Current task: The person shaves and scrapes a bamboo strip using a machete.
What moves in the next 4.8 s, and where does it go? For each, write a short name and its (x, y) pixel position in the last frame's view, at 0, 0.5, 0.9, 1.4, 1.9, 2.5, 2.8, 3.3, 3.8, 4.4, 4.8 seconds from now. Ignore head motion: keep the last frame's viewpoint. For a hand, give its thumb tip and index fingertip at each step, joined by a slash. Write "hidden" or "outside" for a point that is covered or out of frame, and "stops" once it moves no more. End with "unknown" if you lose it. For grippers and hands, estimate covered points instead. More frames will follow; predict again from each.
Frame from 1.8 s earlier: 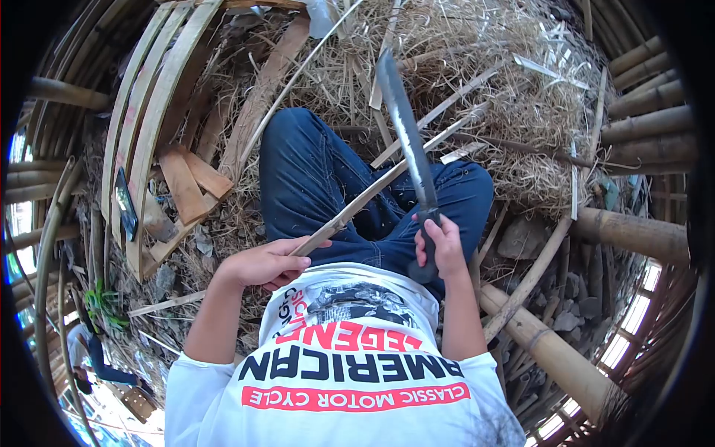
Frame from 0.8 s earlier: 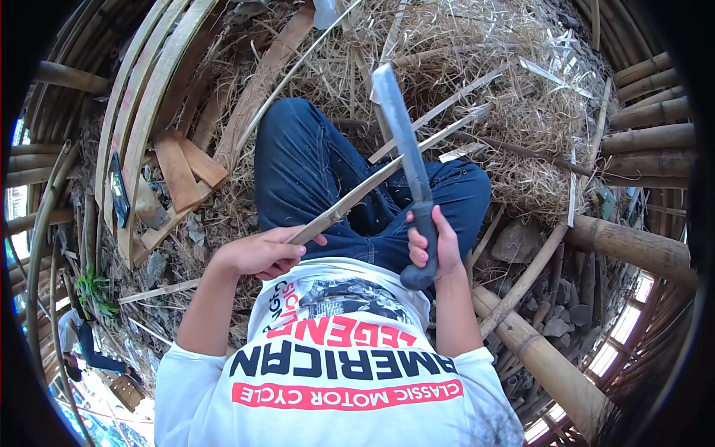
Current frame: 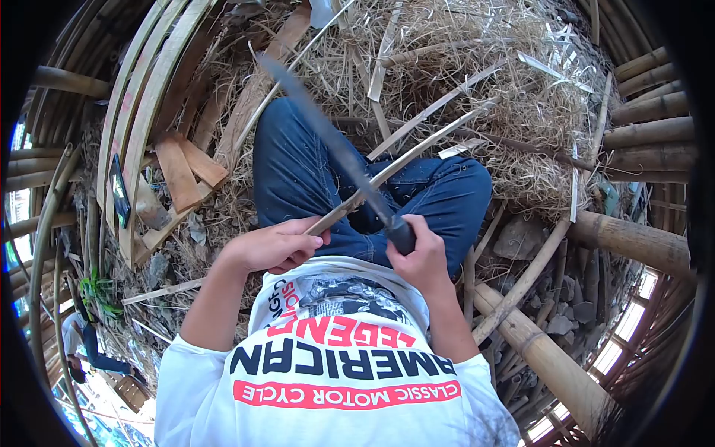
machete with black handle: (350, 163) (370, 169) (367, 171) (376, 160) (376, 164) (413, 145) (423, 139) (406, 147) (409, 142) (407, 138) (414, 136)
long bamboo strip: (379, 180) (380, 186) (381, 190) (385, 190) (382, 191) (388, 187) (388, 188) stops
left hand: (321, 243)/(326, 244) (324, 251)/(322, 252) (326, 253)/(322, 259) (330, 256)/(325, 261) stops
right hand: (394, 237)/(405, 220) (422, 233)/(432, 223) (425, 230)/(435, 223) (424, 228)/(437, 222) (426, 226)/(436, 219) (439, 217)/(449, 210) (448, 212)/(459, 205) (448, 219)/(460, 212) (446, 213)/(457, 205) stops

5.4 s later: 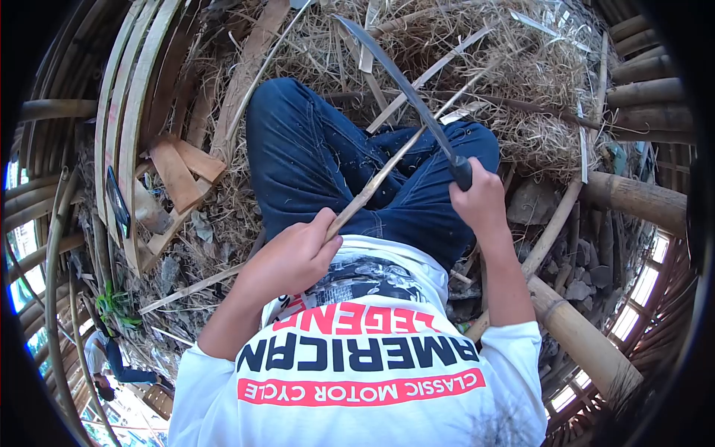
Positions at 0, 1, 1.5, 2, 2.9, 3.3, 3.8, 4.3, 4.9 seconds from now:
machete with black handle: (417, 103) (419, 113) (370, 132) (451, 96) (403, 126) (359, 132) (455, 106) (356, 132) (347, 139)
left hand: (338, 239)/(330, 234) (339, 235)/(330, 229) (321, 232)/(315, 210) (320, 237)/(317, 213) (310, 237)/(309, 210) (315, 234)/(314, 205) (314, 232)/(315, 212) (316, 230)/(319, 209) (318, 238)/(318, 229)
right hand: (455, 178)/(465, 173) (460, 195)/(467, 188) (419, 217)/(431, 207) (469, 186)/(475, 188) (441, 208)/(449, 206) (415, 212)/(422, 208) (470, 186)/(476, 186) (425, 202)/(432, 200) (415, 209)/(420, 205)

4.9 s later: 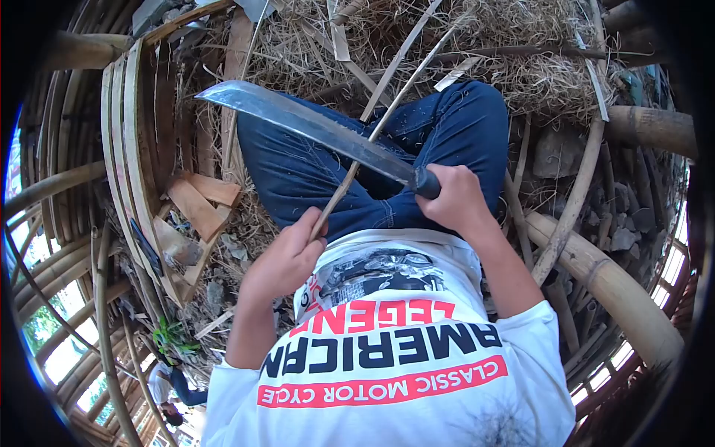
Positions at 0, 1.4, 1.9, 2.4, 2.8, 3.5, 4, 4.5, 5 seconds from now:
machete with black handle: (332, 136) (328, 143) (346, 130) (407, 87) (350, 121) (340, 128) (387, 94) (393, 81) (336, 139)
long bamboo strip: (368, 145) (377, 136) (381, 135) (374, 139) (374, 145) (371, 145) (374, 141) stops
left hand: (322, 244)/(321, 234) (331, 253)/(329, 243) (331, 253)/(335, 244) (313, 271)/(318, 260) (327, 259)/(325, 250) (326, 258)/(323, 254) (325, 261)/(324, 257) (321, 265)/(323, 258) (324, 248)/(320, 245)
right hand: (420, 191)/(426, 185) (415, 199)/(421, 194) (434, 177)/(438, 173) (467, 152)/(471, 150) (428, 188)/(434, 180) (428, 189)/(434, 184) (454, 163)/(458, 161) (453, 155)/(458, 151) (428, 183)/(431, 176)

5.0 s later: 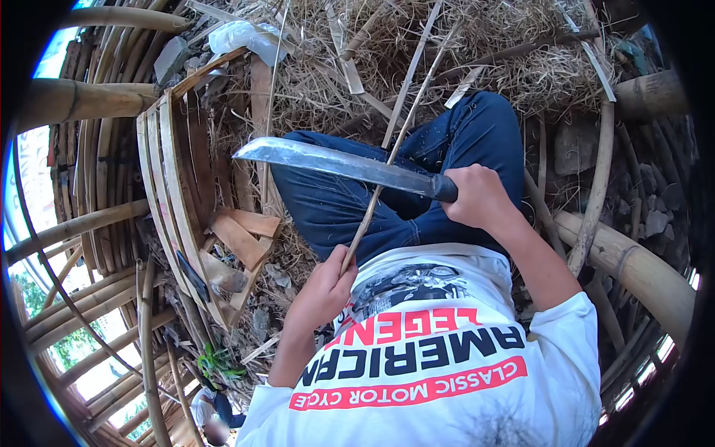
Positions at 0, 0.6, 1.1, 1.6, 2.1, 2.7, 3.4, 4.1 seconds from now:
machete with black handle: (357, 169) (360, 154) (404, 108) (386, 144) (362, 156) (375, 119) (415, 77) (405, 99)
long bamboo strip: (389, 164) (389, 161) (389, 158) (393, 151) (395, 140) (378, 144) (384, 127) (393, 125)
left hand: (354, 267)/(351, 264) (350, 262)/(340, 256) (343, 266)/(334, 254) (335, 271)/(325, 256) (353, 255)/(322, 252) (324, 262)/(316, 265) (322, 272)/(320, 276) (322, 269)/(314, 281)
right hand: (445, 199)/(448, 191) (446, 204)/(450, 196) (470, 177)/(474, 172) (467, 185)/(470, 180) (438, 198)/(446, 190) (450, 161)/(458, 154) (472, 133)/(479, 129) (473, 144)/(477, 137)

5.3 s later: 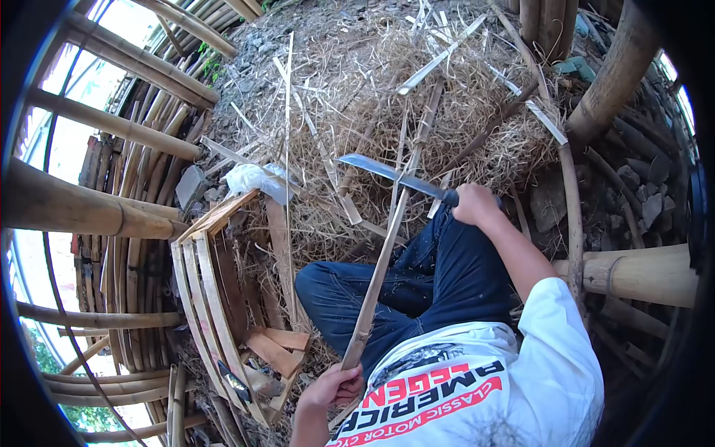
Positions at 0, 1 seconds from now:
machete with black handle: (407, 180) (386, 216)
long bamboo strip: (388, 246) (376, 256)
left hand: (357, 367)/(353, 377) (340, 374)/(335, 374)
right hand: (459, 206)/(461, 202) (454, 220)/(454, 211)

